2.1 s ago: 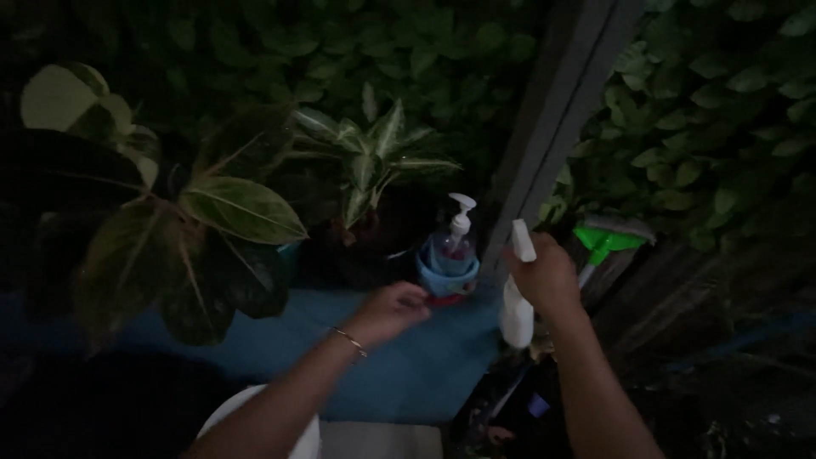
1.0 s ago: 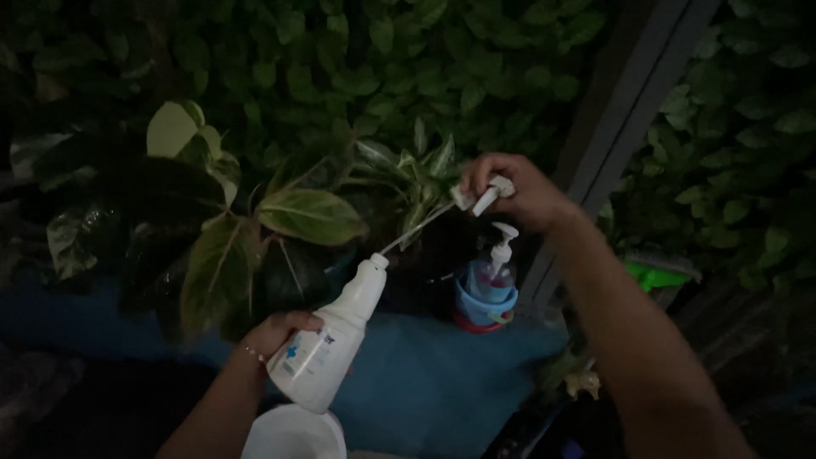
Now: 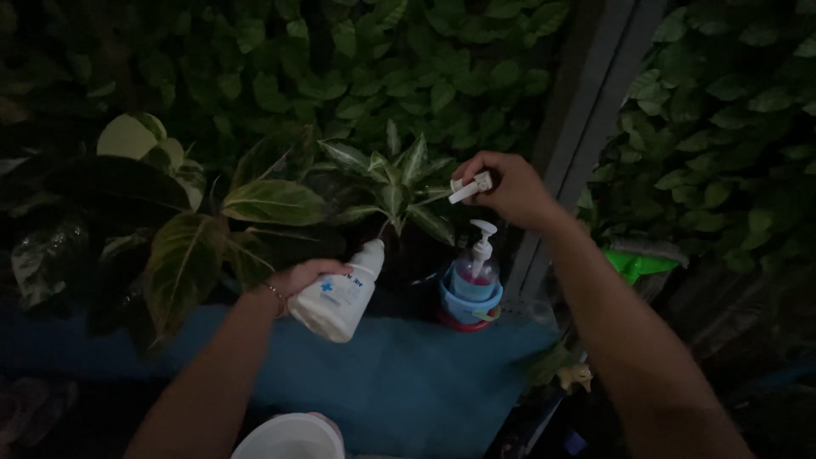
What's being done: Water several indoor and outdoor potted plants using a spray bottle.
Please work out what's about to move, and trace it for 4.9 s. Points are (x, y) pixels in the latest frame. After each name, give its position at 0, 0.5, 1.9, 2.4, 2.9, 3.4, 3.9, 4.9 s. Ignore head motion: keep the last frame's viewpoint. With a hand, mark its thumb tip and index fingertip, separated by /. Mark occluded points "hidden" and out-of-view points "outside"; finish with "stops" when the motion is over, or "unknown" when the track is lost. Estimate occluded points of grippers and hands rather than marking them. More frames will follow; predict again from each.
white spray bottle body: (340, 296) (279, 309) (300, 336) (351, 353) (382, 356) (238, 386) outside outside
white spray trigger head with tube: (471, 187) (404, 180) (440, 184) (546, 206) (542, 239) (437, 153) (141, 102) (58, 94)
left hand: (346, 269)/(353, 284) (284, 277)/(262, 257) (304, 338)/(285, 296) (357, 365)/(355, 333) (386, 370)/(389, 334) (242, 390)/(248, 354) outside outside
right hand: (471, 197)/(467, 184) (407, 190)/(400, 174) (438, 198)/(432, 181) (544, 222)/(534, 205) (553, 250)/(535, 236) (448, 171)/(424, 154) (142, 116)/(127, 96) (66, 106)/(40, 83)

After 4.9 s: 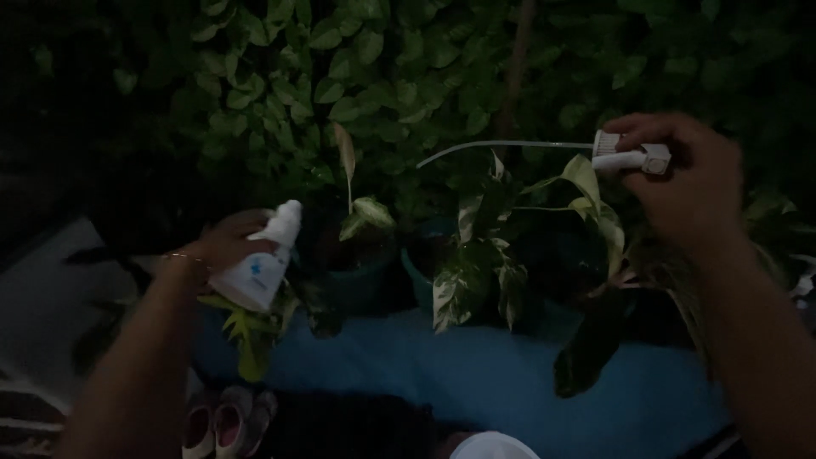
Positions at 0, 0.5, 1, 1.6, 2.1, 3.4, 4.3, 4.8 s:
white spray bottle body: (261, 261) (202, 245) (211, 224) (202, 173) (189, 140) (413, 133) outside outside
white spray trigger head with tube: (631, 154) (618, 152) (593, 156) (584, 159) (587, 159) outside outside outside
left hand: (280, 250)/(260, 223) (250, 197)/(244, 190) (215, 184)/(231, 184) (192, 184)/(209, 171) (181, 151)/(204, 138) (397, 128)/(378, 103) outside outside
right hand: (615, 165)/(625, 144) (608, 170)/(612, 143) (580, 171)/(585, 146) (570, 180)/(577, 150) (571, 176)/(579, 149) outside outside outside

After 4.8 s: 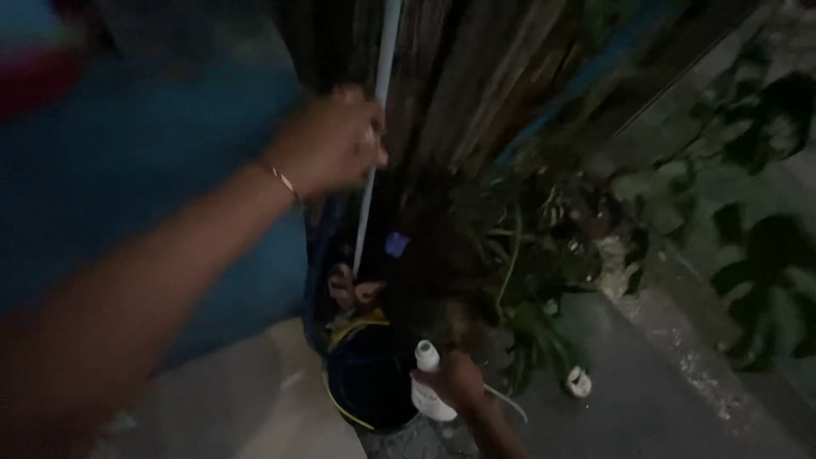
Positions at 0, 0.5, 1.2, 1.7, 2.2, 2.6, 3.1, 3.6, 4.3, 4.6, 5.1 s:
white spray bottle body: (431, 386) (419, 354) (412, 373) (407, 370) (401, 358) stops
white spray trigger head with tube: (507, 402) (479, 358) (468, 378) (461, 390) (461, 375) stops
blue garden hose: (314, 287) (314, 287) (250, 283) (220, 301) (226, 307) (230, 306) (233, 310) (233, 310) (235, 312) stops
left hand: (381, 162)/(381, 140) (428, 223)/(425, 212) (368, 358)/(372, 348) (363, 374)/(378, 358) (366, 381)/(375, 368) stops
right hand: (419, 377)/(438, 380) (406, 351)/(417, 348) (406, 364)/(414, 365) (399, 373)/(412, 363) (403, 368)/(411, 353) stops

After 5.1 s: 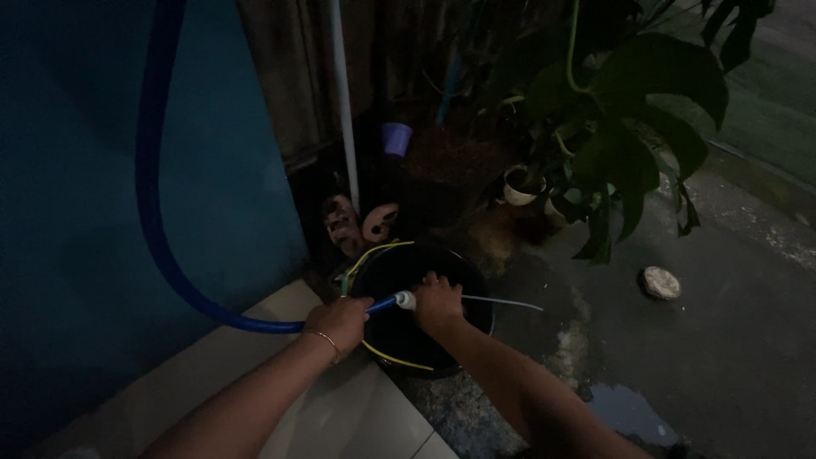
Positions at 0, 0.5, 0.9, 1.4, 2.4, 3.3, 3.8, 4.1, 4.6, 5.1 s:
white spray bottle body: (408, 301) (407, 301) (408, 303) (419, 295) (447, 250) (456, 248) (482, 274) (658, 273) outside outside
white spray trigger head with tube: (492, 300) (491, 299) (493, 301) (495, 312) hidden hidden hidden hidden outside outside
blue garden hose: (163, 259) (163, 257) (170, 259) (187, 251) (249, 182) (249, 182) (249, 182) hidden hidden hidden
right hand: (424, 315)/(423, 297) (421, 310)/(422, 297) (425, 311)/(420, 289) (415, 299)/(425, 290) (440, 233)/(455, 226) (451, 227)/(464, 223) (491, 256)/(502, 238) (654, 260)/(656, 251) outside outside

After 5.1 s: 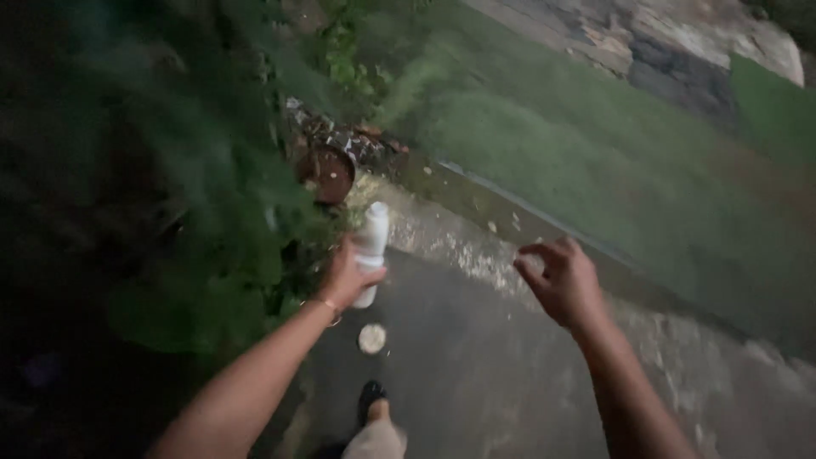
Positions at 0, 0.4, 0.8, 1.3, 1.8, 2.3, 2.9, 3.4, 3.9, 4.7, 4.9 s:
white spray bottle body: (369, 252) (339, 211) (321, 180) (322, 171) (309, 174) (310, 189) (319, 166) (307, 187) (303, 181) (240, 153) (224, 155)
white spray trigger head with tube: (533, 264) (482, 189) (443, 132) hidden hidden hidden hidden hidden hidden hidden hidden
left hand: (385, 276)/(360, 241) (357, 221)/(322, 198) (336, 183)/(297, 164) (336, 174)/(302, 162) (320, 161)/(278, 152) (326, 188)/(282, 178) (334, 166)/(295, 154) (317, 173)/(281, 166) (312, 172)/(267, 162) (265, 156)/(212, 156) (251, 160)/(199, 161)
right hand: (515, 264)/(522, 252) (475, 187)/(473, 185) (438, 131)/(436, 132) (418, 110)/(417, 112) (415, 113)/(412, 112) (408, 119)/(406, 120) (407, 113)/(407, 118) (405, 117)/(404, 120) (405, 123)/(402, 126) (393, 125)/(391, 128) (393, 125)/(392, 128)

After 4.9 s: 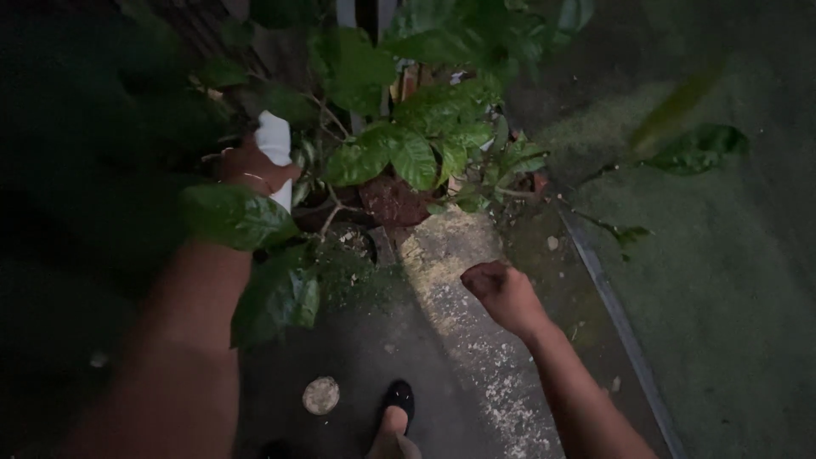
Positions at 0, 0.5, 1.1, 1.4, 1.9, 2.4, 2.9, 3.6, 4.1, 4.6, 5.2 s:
white spray bottle body: (275, 153) (291, 236) (260, 340) (239, 351) (276, 262) (349, 263) (366, 292) outside outside outside outside
white spray trigger head with tube: hidden hidden hidden hidden hidden hidden (473, 279) outside outside outside outside
left hand: (298, 179)/(249, 144) (254, 252)/(231, 233) (282, 348)/(255, 314) (257, 345)/(243, 339) (287, 250)/(250, 217) (367, 255)/(352, 207) (386, 306)/(366, 259) outside/(240, 440) outside outside outside
right hand: (469, 282)/(468, 278) (449, 297)/(448, 291) (415, 319)/(415, 316) (411, 315)/(407, 311) (418, 307)/(417, 301) (447, 298)/(442, 293) (462, 299)/(457, 271) outside outside outside unknown

